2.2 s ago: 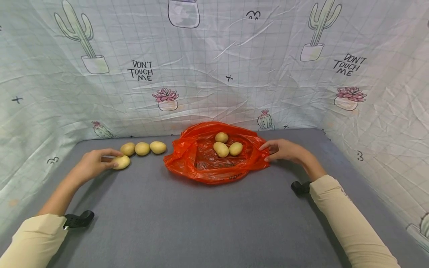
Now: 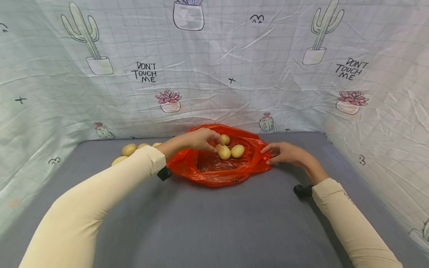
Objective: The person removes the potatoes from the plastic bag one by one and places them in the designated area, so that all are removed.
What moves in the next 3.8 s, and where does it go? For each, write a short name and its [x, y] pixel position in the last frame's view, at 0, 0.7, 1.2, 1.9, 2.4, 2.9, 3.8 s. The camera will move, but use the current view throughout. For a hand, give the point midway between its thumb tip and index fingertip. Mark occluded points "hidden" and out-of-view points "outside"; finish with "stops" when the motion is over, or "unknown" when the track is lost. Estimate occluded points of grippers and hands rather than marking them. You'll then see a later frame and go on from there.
round brownish yellow potato: [225, 139] [225, 139] [225, 141] [224, 140] [224, 140] [222, 140] [215, 145]
left hand: [218, 148] [226, 141] [226, 143] [226, 141] [226, 141] [224, 141] [218, 145]

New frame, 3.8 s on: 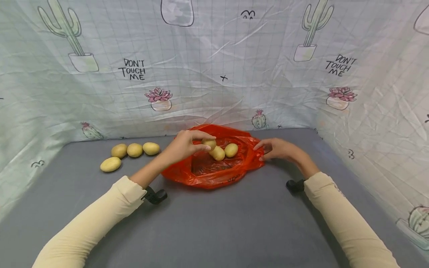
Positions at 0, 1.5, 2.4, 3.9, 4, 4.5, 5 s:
round brownish yellow potato: [209, 144] [180, 158] [169, 160] [139, 154] [138, 153] [131, 153] [127, 153]
left hand: [212, 144] [184, 161] [172, 162] [144, 157] [142, 156] [136, 156] [131, 156]

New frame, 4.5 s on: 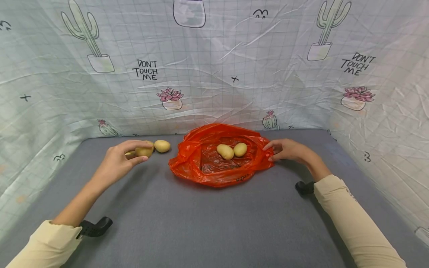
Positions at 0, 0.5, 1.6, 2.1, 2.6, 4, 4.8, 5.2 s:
left hand: [148, 154] [144, 154] [146, 158] [146, 160] [144, 162] [209, 147] [228, 154] [238, 150]

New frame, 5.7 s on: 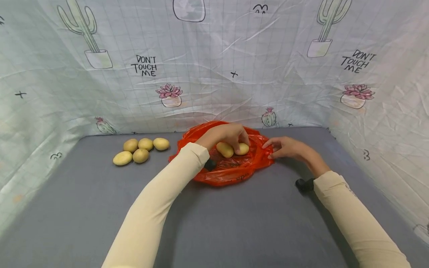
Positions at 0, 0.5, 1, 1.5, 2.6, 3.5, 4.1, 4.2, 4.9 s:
small oval yellow potato: [242, 149] [242, 149] [245, 142] [235, 144] [192, 160] [179, 161] [170, 161] [169, 161] [164, 158]
left hand: [244, 150] [244, 149] [247, 143] [238, 146] [193, 162] [180, 163] [171, 162] [170, 162] [164, 160]

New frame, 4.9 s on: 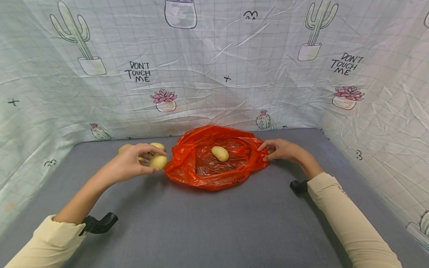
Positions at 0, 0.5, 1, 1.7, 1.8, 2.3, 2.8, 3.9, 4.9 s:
small oval yellow potato: [158, 162] [157, 161] [155, 160] [154, 158] [153, 158] [152, 156] [152, 155] [155, 158] [153, 159]
left hand: [159, 164] [157, 163] [156, 163] [154, 160] [154, 160] [153, 158] [153, 156] [156, 160] [155, 162]

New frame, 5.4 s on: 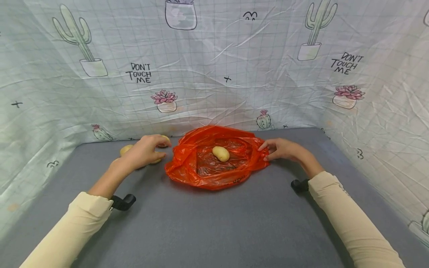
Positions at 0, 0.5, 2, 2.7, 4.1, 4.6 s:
large oblong yellow potato: [221, 153] [221, 153] [222, 154] [221, 156] [194, 166] [188, 167]
left hand: [168, 152] [204, 152] [224, 156] [222, 158] [199, 170] [194, 169]

